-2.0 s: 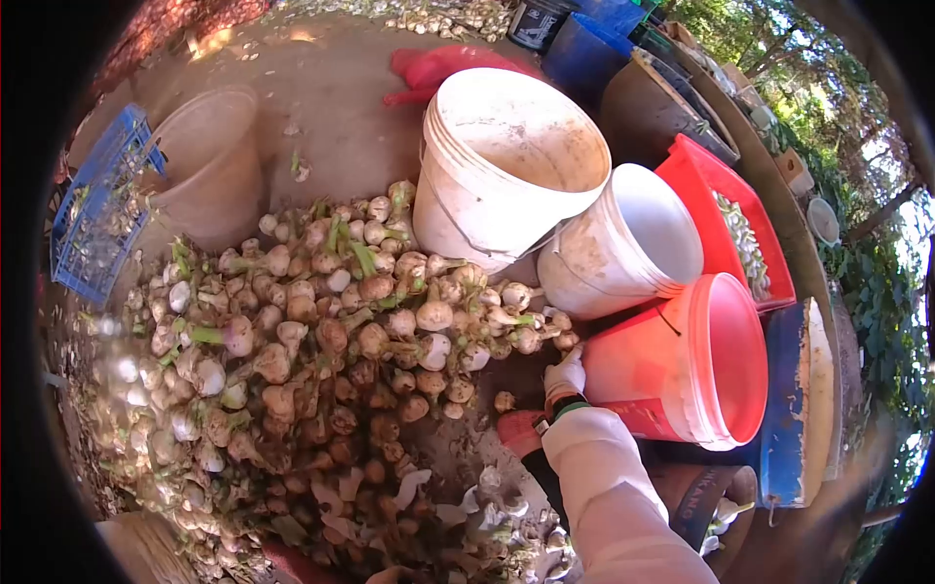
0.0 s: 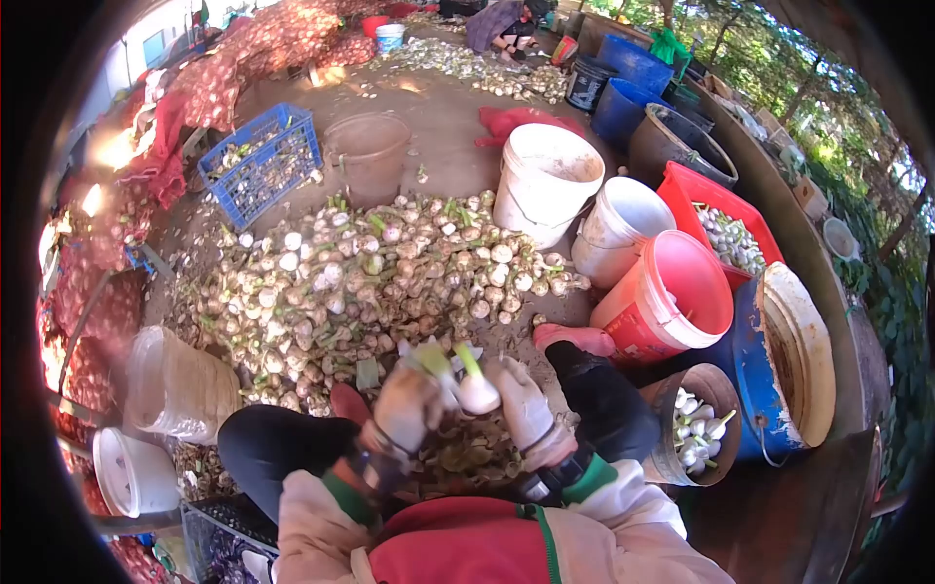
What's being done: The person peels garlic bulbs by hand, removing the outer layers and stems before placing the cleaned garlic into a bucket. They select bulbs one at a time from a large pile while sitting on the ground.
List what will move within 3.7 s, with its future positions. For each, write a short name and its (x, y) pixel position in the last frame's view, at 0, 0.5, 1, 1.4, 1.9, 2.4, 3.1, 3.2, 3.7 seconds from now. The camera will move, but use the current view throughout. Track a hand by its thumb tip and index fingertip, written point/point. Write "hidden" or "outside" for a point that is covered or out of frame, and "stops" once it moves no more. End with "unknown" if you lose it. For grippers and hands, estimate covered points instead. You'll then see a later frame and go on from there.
garlic bulb with green stem: (476, 391) (453, 404) (448, 388) (486, 379) (632, 255) hidden hidden hidden hidden
garlic bulb with green stem: hidden hidden hidden hidden hidden (532, 281) (433, 384) (419, 392) (492, 370)
left hand: (436, 380)/(446, 385) (426, 409)/(439, 401) (453, 406)/(447, 373) (438, 365)/(437, 349) (440, 371)/(442, 368) (455, 378)/(456, 388) (417, 376)/(429, 372) (411, 374)/(413, 372) (458, 377)/(469, 383)
right hand: (484, 368)/(470, 368) (457, 383)/(445, 387) (479, 391)/(470, 383) (509, 406)/(504, 396) (648, 276)/(644, 273) (520, 285)/(529, 289) (445, 378)/(453, 371) (427, 403)/(447, 412) (483, 396)/(492, 359)

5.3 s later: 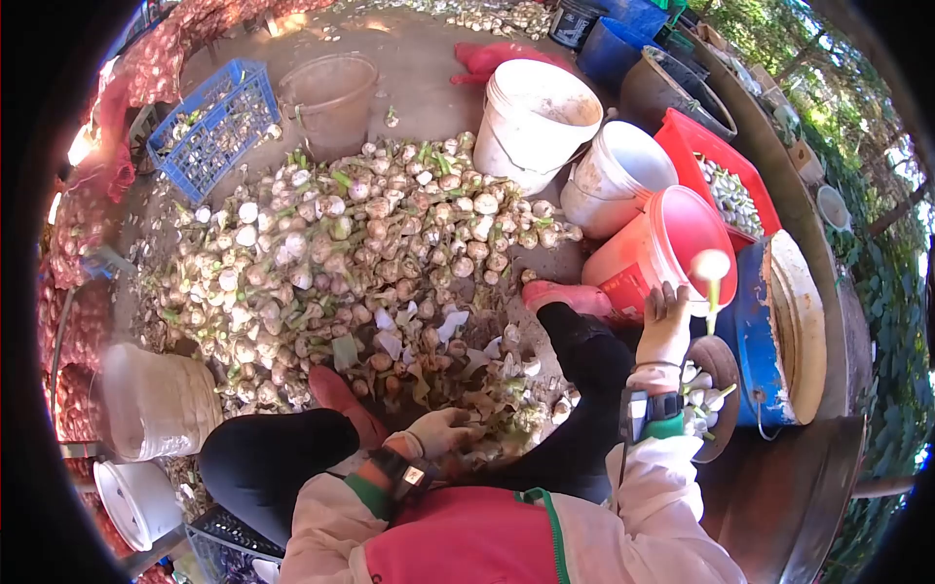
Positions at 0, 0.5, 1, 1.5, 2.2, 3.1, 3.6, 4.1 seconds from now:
garlic bulb with green stem: hidden (461, 256) (420, 382) (442, 408) (448, 381) (438, 378) (727, 168) hidden
left hand: (474, 430)/(466, 422) (440, 378)/(440, 382) (393, 358)/(414, 354) (404, 373)/(431, 365) (439, 402)/(450, 407) (383, 362)/(389, 347) (455, 421)/(461, 418) (424, 343)/(437, 341)
right hand: (677, 295)/(670, 284) (452, 268)/(465, 255) (434, 366)/(447, 375) (441, 436)/(446, 386) (460, 396)/(456, 370) (475, 386)/(470, 379) (632, 217)/(633, 210) (461, 292)/(469, 283)

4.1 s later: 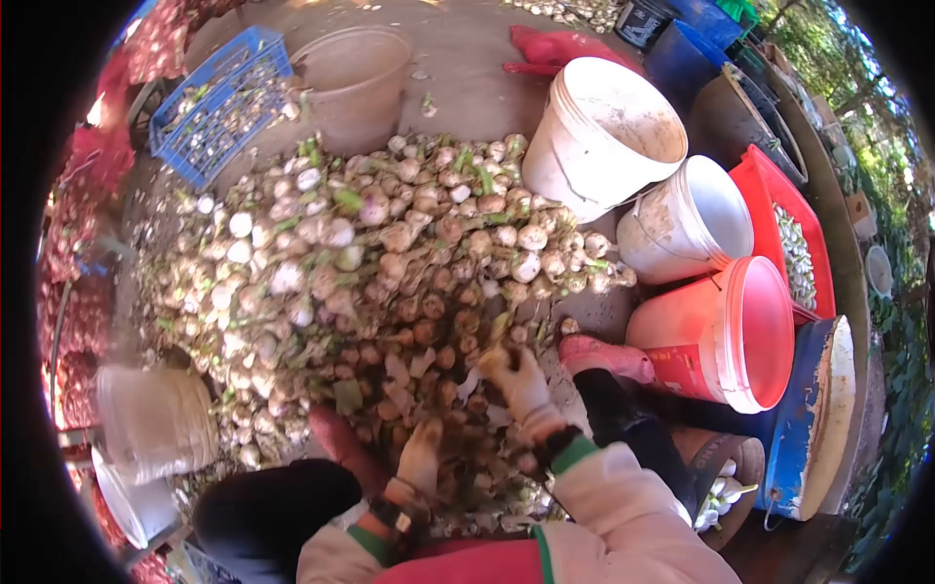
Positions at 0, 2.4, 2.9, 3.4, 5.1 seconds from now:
garlic bulb with green stem: (495, 359) (681, 403) hidden hidden hidden
garlic bulb with green stem: hidden hidden (556, 296) (414, 461) (475, 535)
left hand: (439, 428)/(454, 421) (472, 498)/(468, 485) (453, 444)/(459, 445) (392, 444)/(414, 446) (474, 547)/(489, 545)
right hand: (490, 364)/(501, 350) (653, 414)/(662, 399) (552, 295)/(560, 301) (448, 489)/(453, 485) (476, 572)/(468, 527)

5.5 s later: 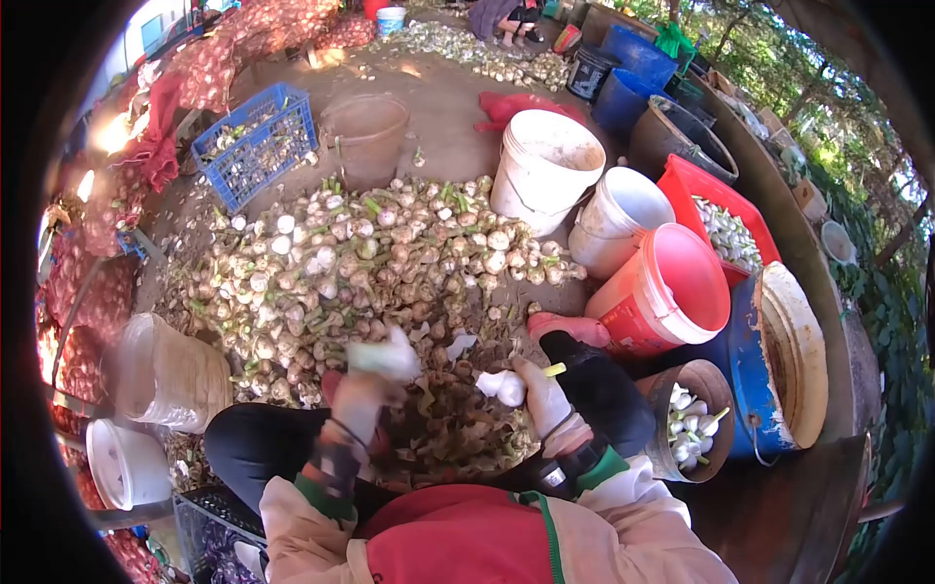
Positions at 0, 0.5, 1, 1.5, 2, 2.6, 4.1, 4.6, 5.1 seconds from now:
garlic bulb with green stem: (508, 387) (463, 407) (480, 396) (668, 234) hidden hidden hidden hidden hidden
garlic bulb with green stem: hidden hidden hidden hidden (491, 287) (417, 382) (446, 389) (444, 384) (657, 211)
left hand: (397, 377)/(405, 371) (467, 445)/(462, 439) (464, 404)/(464, 392) (470, 452)/(485, 440) (450, 388)/(450, 390) (399, 354)/(414, 364) (421, 384)/(438, 360) (418, 372)/(428, 363) (457, 412)/(459, 410)
right hand: (519, 358)/(493, 373) (463, 405)/(471, 408) (488, 380)/(467, 388) (638, 244)/(651, 237) (486, 303)/(500, 295) (433, 387)/(448, 395) (450, 374)/(449, 359) (467, 390)/(463, 377) (649, 240)/(659, 233)

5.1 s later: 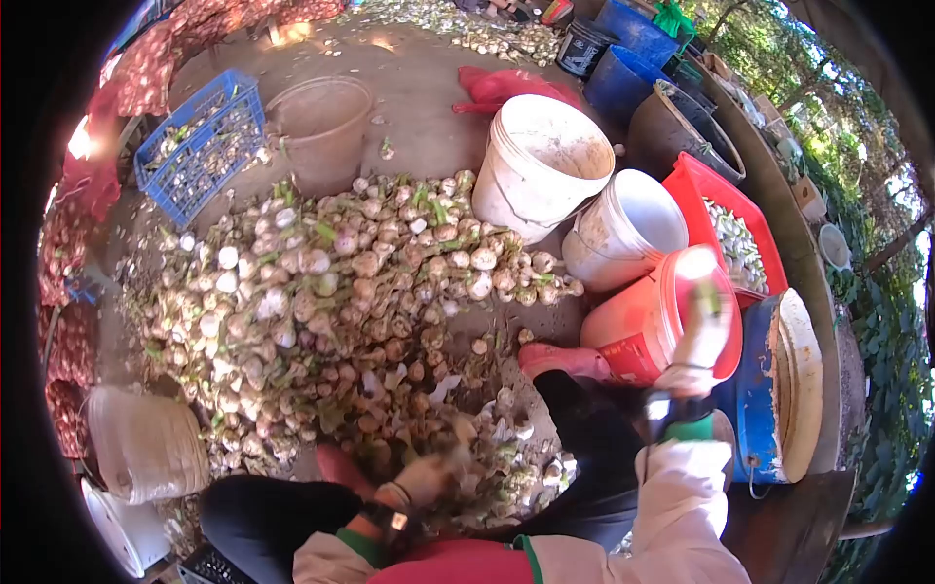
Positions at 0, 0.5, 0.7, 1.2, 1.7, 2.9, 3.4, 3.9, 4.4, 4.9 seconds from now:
garlic bulb with green stem: hidden (526, 287) (452, 378) (385, 479) (450, 526) (477, 484) (453, 499) (473, 456) (473, 449) (634, 295)
left hand: (447, 481)/(449, 476) (447, 457)/(450, 454) (417, 421)/(420, 411) (370, 451)/(388, 460) (413, 493)/(449, 481) (366, 499)/(360, 477) (411, 497)/(403, 475) (361, 443)/(362, 434) (392, 419)/(398, 418) (449, 450)/(451, 446)
right hand: (684, 303)/(694, 290) (518, 302)/(527, 294) (469, 389)/(473, 382) (434, 531)/(456, 533) (470, 551)/(488, 528) (479, 494)/(475, 465) (462, 482)/(445, 464) (492, 455)/(470, 444) (489, 435)/(458, 433) (610, 309)/(613, 297)

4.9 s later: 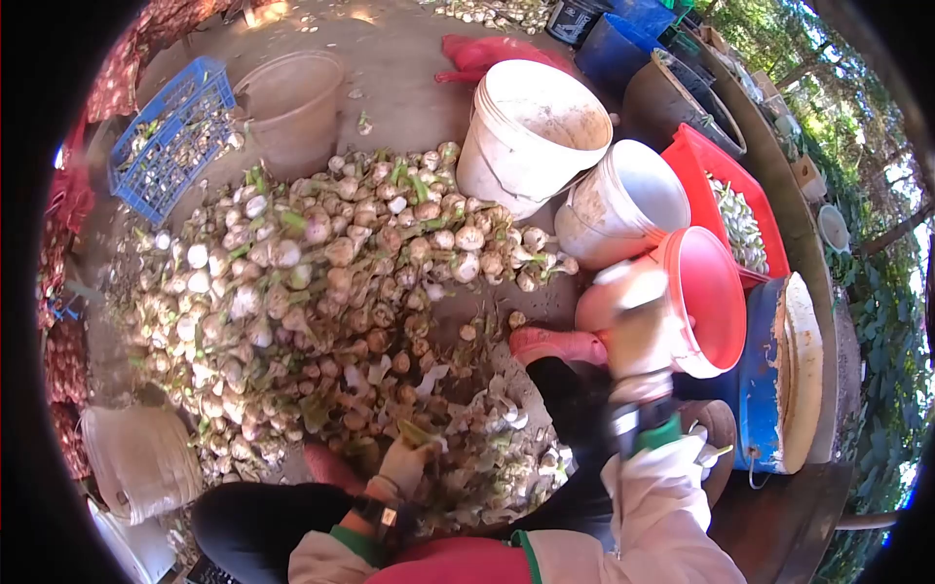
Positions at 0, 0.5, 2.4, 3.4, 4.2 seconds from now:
garlic bulb with green stem: hidden (503, 276) (466, 505) (461, 490) (751, 246)
left hand: (438, 452)/(440, 447) (424, 428)/(426, 417) (408, 512)/(406, 477) (395, 501)/(396, 487) (453, 504)/(470, 492)
right hand: (613, 302)/(616, 287) (499, 300)/(505, 293) (477, 505)/(459, 487) (499, 503)/(480, 487) (740, 277)/(733, 268)

